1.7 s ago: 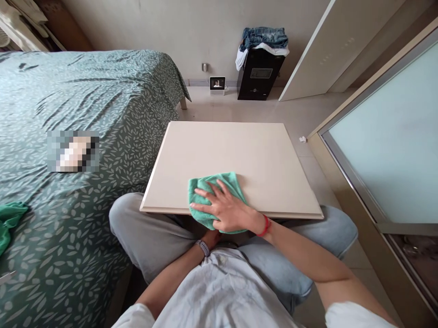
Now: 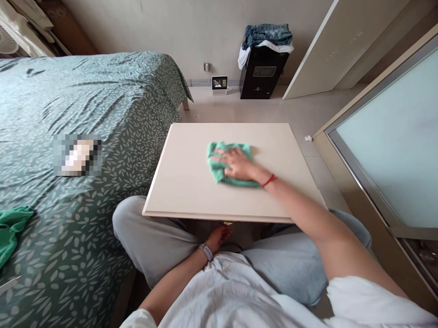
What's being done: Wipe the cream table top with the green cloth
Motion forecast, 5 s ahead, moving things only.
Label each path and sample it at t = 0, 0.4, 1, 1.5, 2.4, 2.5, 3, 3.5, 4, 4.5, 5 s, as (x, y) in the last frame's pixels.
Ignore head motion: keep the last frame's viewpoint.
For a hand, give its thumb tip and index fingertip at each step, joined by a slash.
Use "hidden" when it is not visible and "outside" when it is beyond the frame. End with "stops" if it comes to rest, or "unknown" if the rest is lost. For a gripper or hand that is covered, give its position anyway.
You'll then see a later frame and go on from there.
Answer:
mint green cleaning cloth: (232, 164) (236, 149) (256, 136) (183, 190) (184, 177) (197, 154) (173, 166) (193, 134) (185, 152) (174, 186) (248, 139)
right hand: (226, 170)/(214, 161) (227, 158)/(222, 146) (243, 135)/(239, 125) (185, 197)/(164, 193) (182, 188)/(162, 183) (192, 164)/(179, 155) (170, 172)/(156, 167) (179, 136)/(178, 128) (178, 161)/(171, 149) (171, 197)/(156, 187) (234, 139)/(232, 129)

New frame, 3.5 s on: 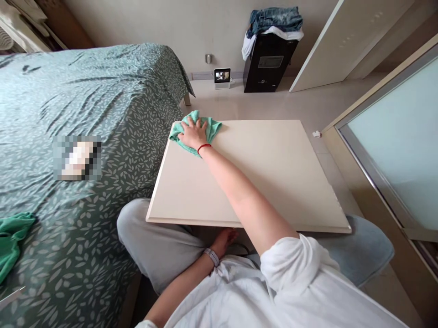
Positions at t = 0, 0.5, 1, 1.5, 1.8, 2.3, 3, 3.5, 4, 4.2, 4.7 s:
mint green cleaning cloth: (195, 133) (188, 153) (177, 189) (255, 137) (189, 203) (255, 150) (263, 151) (266, 147) (258, 183) (288, 148) (269, 194)
right hand: (180, 135)/(180, 126) (180, 162)/(173, 149) (175, 200)/(158, 190) (239, 138)/(237, 126) (193, 214)/(171, 207) (241, 156)/(235, 141) (248, 158)/(243, 143) (255, 151)/(247, 139) (252, 190)/(235, 173) (274, 150)/(267, 138) (259, 206)/(244, 184)

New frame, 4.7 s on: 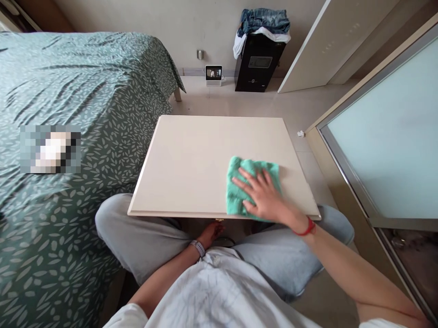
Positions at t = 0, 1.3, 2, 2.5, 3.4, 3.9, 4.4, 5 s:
mint green cleaning cloth: (253, 188) (266, 195) (252, 191) (145, 203) (268, 127) (210, 132) (205, 144) (248, 148)
right hand: (243, 199)/(230, 178) (250, 197)/(248, 179) (227, 197)/(234, 177) (150, 221)/(128, 223) (256, 122)/(260, 114) (195, 133)/(201, 121) (193, 151)/(190, 137) (231, 148)/(238, 135)

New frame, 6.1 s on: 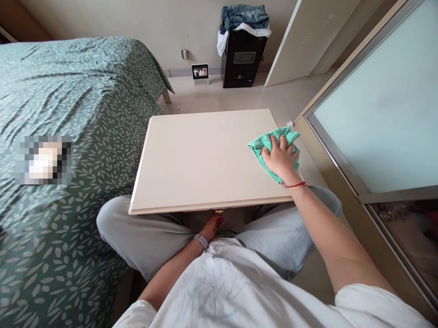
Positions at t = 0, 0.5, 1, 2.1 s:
mint green cleaning cloth: (275, 152) (162, 171) (205, 184) (154, 200)
right hand: (264, 148)/(269, 137) (148, 187)/(146, 168) (196, 200)/(186, 182) (161, 216)/(143, 223)

